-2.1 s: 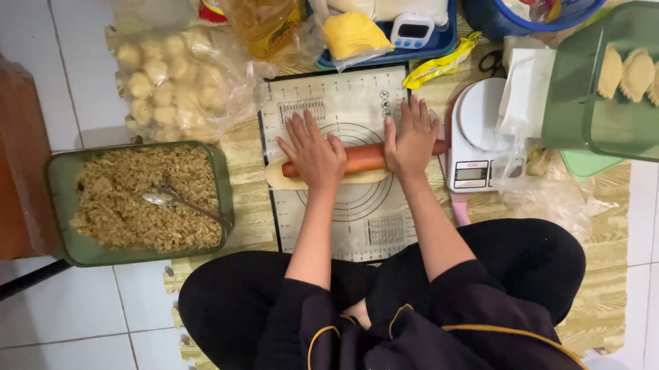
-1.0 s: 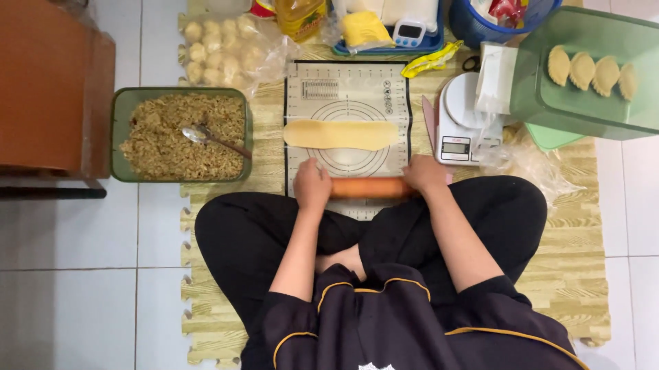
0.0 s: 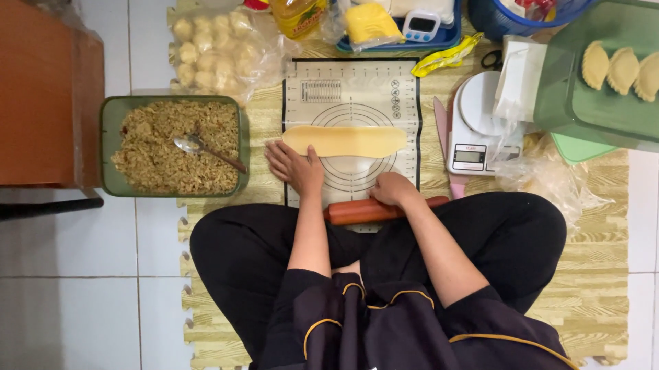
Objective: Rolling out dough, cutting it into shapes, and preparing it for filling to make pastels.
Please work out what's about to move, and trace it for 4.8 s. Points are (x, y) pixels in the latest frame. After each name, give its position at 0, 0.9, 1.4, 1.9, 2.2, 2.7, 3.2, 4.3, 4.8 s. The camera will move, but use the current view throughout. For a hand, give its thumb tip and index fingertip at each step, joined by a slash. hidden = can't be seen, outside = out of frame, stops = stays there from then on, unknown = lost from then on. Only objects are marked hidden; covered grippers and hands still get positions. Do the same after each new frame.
piece of pale yellow dough: (345, 141) (345, 141) (346, 140) (348, 141) (352, 141) (350, 141) (350, 141) (357, 144) (358, 145)
left hand: (311, 148)/(278, 142) (315, 141)/(283, 134) (329, 144)/(298, 133) (324, 141)/(289, 130) (340, 148)/(312, 130) (331, 147)/(301, 130) (322, 146)/(288, 134) (339, 157)/(332, 134) (320, 147)/(303, 127)

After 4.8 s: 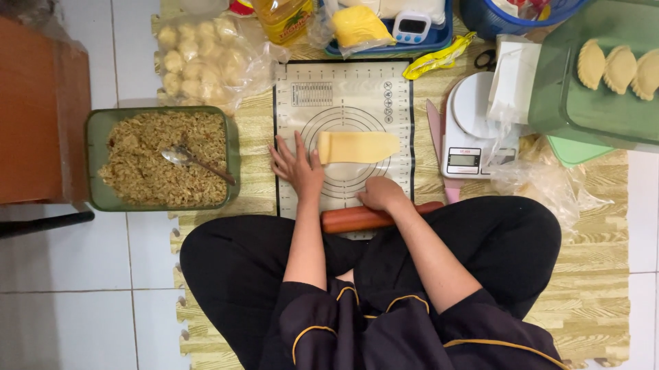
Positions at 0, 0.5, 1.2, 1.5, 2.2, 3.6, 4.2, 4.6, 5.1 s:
piece of pale yellow dough: (355, 147) (357, 146) (370, 145) (363, 145) (382, 141) (369, 142) (340, 211) (333, 207) (320, 206)
left hand: (317, 150)/(298, 131) (332, 148)/(326, 131) (352, 146)/(349, 128) (335, 140)/(317, 122) (378, 145)/(377, 118) (376, 135)/(367, 133) (335, 212)/(326, 193) (333, 207)/(326, 192) (329, 203)/(310, 192)
right hand: (360, 195)/(371, 195) (358, 195)/(370, 194) (363, 197)/(367, 194) (358, 197)/(365, 193) (387, 163)/(391, 167) (428, 134)/(430, 133) (349, 209)/(350, 199) (350, 207)/(351, 202) (338, 216)/(339, 208)

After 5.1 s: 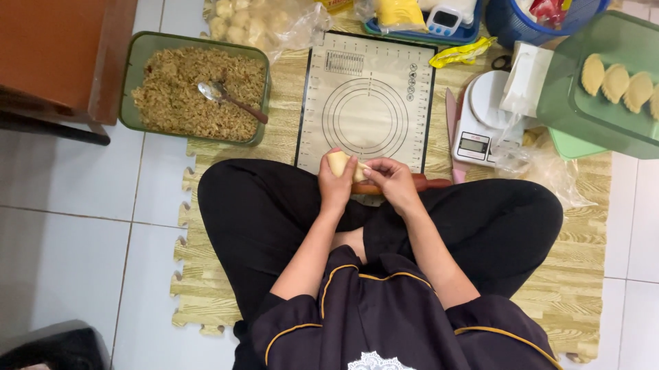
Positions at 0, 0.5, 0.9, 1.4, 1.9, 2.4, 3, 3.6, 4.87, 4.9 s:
piece of pale yellow dough: (344, 165) (355, 164) (349, 164) (354, 167) (344, 164) (356, 161) (331, 167) (330, 164) (300, 157) (300, 157)
pink kitchen knife: (452, 134) (452, 134) (452, 134) (452, 134) (452, 134) (452, 134) (452, 134) (448, 134) (364, 135) (364, 135)
left hand: (358, 158)/(340, 148) (362, 160)/(345, 144) (360, 156)/(342, 145) (368, 175)/(336, 145) (375, 170)/(344, 142) (366, 172)/(337, 136) (347, 154)/(338, 156) (347, 154)/(337, 154) (319, 148)/(305, 144) (319, 148)/(305, 144)
right hand: (364, 172)/(366, 165) (382, 161)/(382, 157) (368, 168)/(368, 161) (370, 166)/(370, 159) (365, 174)/(360, 162) (358, 182)/(363, 155) (409, 169)/(418, 160) (453, 164)/(458, 165) (386, 197)/(373, 172) (389, 201)/(374, 174)

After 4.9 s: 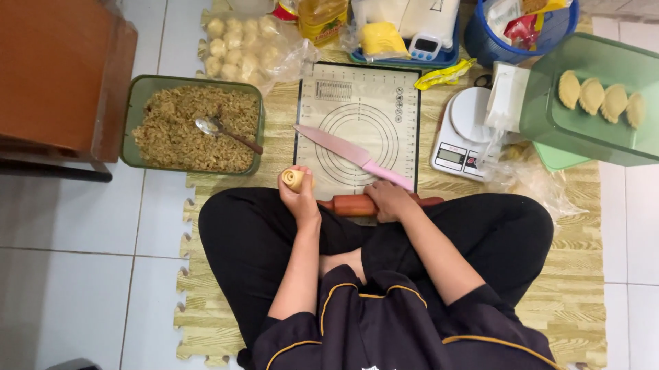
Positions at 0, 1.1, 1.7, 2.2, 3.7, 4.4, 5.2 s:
wooden rolling pin: (373, 206) (443, 127) (442, 142) stops
piece of pale yellow dough: (292, 179) (283, 180) (320, 147) (317, 154) (330, 150) (333, 149) (329, 159)
pink kitchen knife: (353, 155) (353, 155) (359, 133) (332, 149) (372, 142) (355, 119) (339, 156)
left hand: (311, 169)/(297, 167) (302, 171)/(286, 168) (333, 150)/(316, 137) (329, 160)/(308, 142) (345, 150)/(331, 137) (347, 159)/(329, 140) (335, 161)/(324, 143)
right hand: (382, 215)/(365, 190) (438, 139)/(447, 121) (371, 176)/(371, 154) (348, 187)/(340, 167) (381, 190)/(385, 157) (360, 166)/(357, 145) (351, 186)/(341, 170)

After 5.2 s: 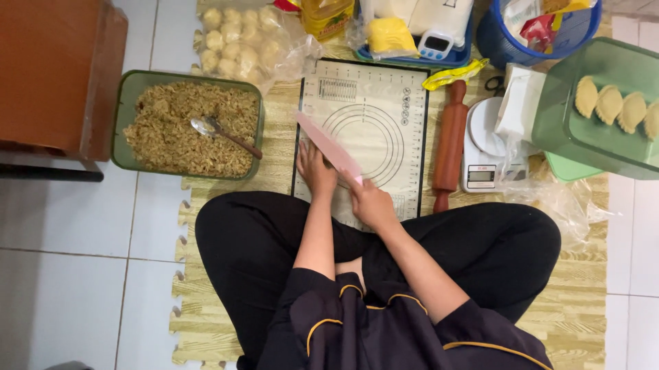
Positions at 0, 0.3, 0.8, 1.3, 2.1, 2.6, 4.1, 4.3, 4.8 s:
piece of pale yellow dough: (328, 159) (328, 158) (329, 153) (328, 151) (359, 216) (374, 212) (339, 192) (335, 190) (325, 160)
pink kitchen knife: (340, 159) (342, 156) (341, 144) (377, 141) (392, 139) (392, 139) (385, 143) (382, 139) (380, 139)
left hand: (335, 162)/(325, 142) (337, 162)/(325, 140) (340, 165)/(325, 143) (342, 159)/(322, 139) (367, 204)/(363, 184) (350, 199)/(379, 189) (334, 185)/(341, 174) (335, 184)/(336, 172) (340, 164)/(314, 145)
right hand: (351, 191)/(341, 174) (353, 190)/(344, 173) (354, 183)/(346, 160) (374, 180)/(376, 161) (376, 183)/(360, 171) (404, 169)/(378, 167) (400, 163)/(403, 156) (384, 167)/(390, 159) (382, 172)/(394, 158)

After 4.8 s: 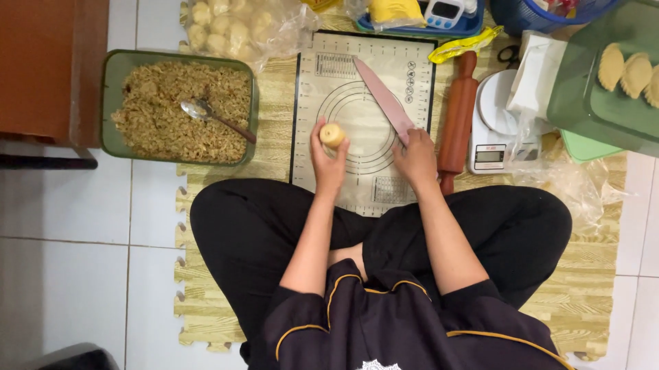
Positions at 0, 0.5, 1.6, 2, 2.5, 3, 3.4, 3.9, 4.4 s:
piece of pale yellow dough: (332, 136) (331, 135) (357, 150) (351, 196) (396, 251) (402, 300) (403, 315) (414, 292) (353, 187)
pink kitchen knife: (393, 111) (380, 117) (397, 115) stops
left hand: (348, 139)/(320, 119) (347, 143)/(328, 124) (347, 147)/(346, 151) (322, 157)/(334, 141) (348, 222)/(348, 187) (359, 238)/(350, 185) (354, 277)/(350, 209) (379, 295)/(380, 223) (326, 161)/(364, 168)
right hand: (394, 148)/(408, 132) (385, 152)/(385, 121) (354, 167)/(359, 149) (343, 214)/(344, 178) (450, 226)/(390, 179) (479, 344)/(407, 225) (480, 326)/(401, 231) (479, 241)/(413, 181) (434, 130)/(380, 120)

